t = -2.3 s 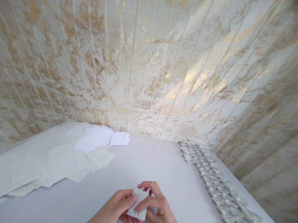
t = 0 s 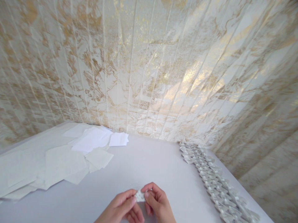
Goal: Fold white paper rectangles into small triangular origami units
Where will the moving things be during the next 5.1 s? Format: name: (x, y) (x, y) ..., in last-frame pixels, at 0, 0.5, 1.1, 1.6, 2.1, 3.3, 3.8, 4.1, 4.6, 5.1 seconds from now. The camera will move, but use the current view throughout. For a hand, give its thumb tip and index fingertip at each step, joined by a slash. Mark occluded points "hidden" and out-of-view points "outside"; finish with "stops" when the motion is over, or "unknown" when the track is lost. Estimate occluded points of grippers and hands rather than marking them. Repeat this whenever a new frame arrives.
folded white paper origami piece: (140, 196) (138, 193) (137, 193) (141, 197) (136, 197) (141, 205) (140, 205) (141, 208) (138, 193) (139, 196)
left hand: (138, 195)/(141, 201) (138, 197)/(137, 188) (137, 195)/(139, 193) (135, 199)/(141, 190) (135, 199)/(137, 186) unknown
right hand: (146, 191)/(141, 194) (145, 192)/(142, 191) (136, 202)/(138, 193) (144, 193)/(141, 197) (137, 200)/(138, 192) (143, 194)/(144, 205) (142, 195)/(142, 206) (144, 193)/(144, 188) (138, 202)/(139, 193) (143, 192)/(141, 198)

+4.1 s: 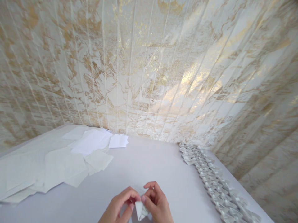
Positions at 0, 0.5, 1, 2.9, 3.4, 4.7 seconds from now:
folded white paper origami piece: (141, 210) (138, 195) (139, 198) (135, 198) (136, 203) (136, 202)
left hand: (136, 202)/(140, 206) (134, 197)/(136, 189) (137, 198)/(138, 199) (135, 190)/(130, 206) (136, 192)/(134, 210) (137, 195)/(136, 208)
right hand: (144, 195)/(144, 190) (138, 204)/(139, 195) (143, 194)/(141, 200) (134, 211)/(131, 205) (134, 214)/(128, 213) (138, 202)/(140, 209)

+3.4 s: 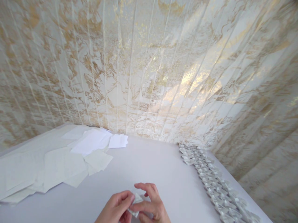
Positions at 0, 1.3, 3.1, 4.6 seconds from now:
left hand: (136, 192)/(133, 211) (137, 195)/(136, 208) (138, 199)/(139, 202) (136, 196)/(133, 202)
right hand: (133, 214)/(127, 213) (138, 202)/(139, 209) unknown

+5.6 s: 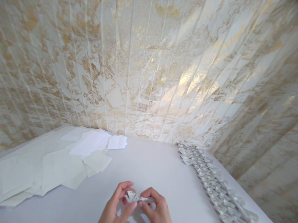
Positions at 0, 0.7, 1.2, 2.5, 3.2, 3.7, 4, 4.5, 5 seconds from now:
folded white paper origami piece: (137, 198) (135, 200) (135, 192) (137, 197) (138, 204) (143, 207) (144, 211) (185, 168) (189, 168)
right hand: (137, 202)/(140, 205) (139, 195)/(136, 207) (142, 196)/(142, 203) (148, 203)/(140, 186) (144, 201)/(137, 195) (146, 206)/(142, 198) (146, 207)/(146, 203) (189, 167)/(187, 169) (195, 166)/(190, 166)

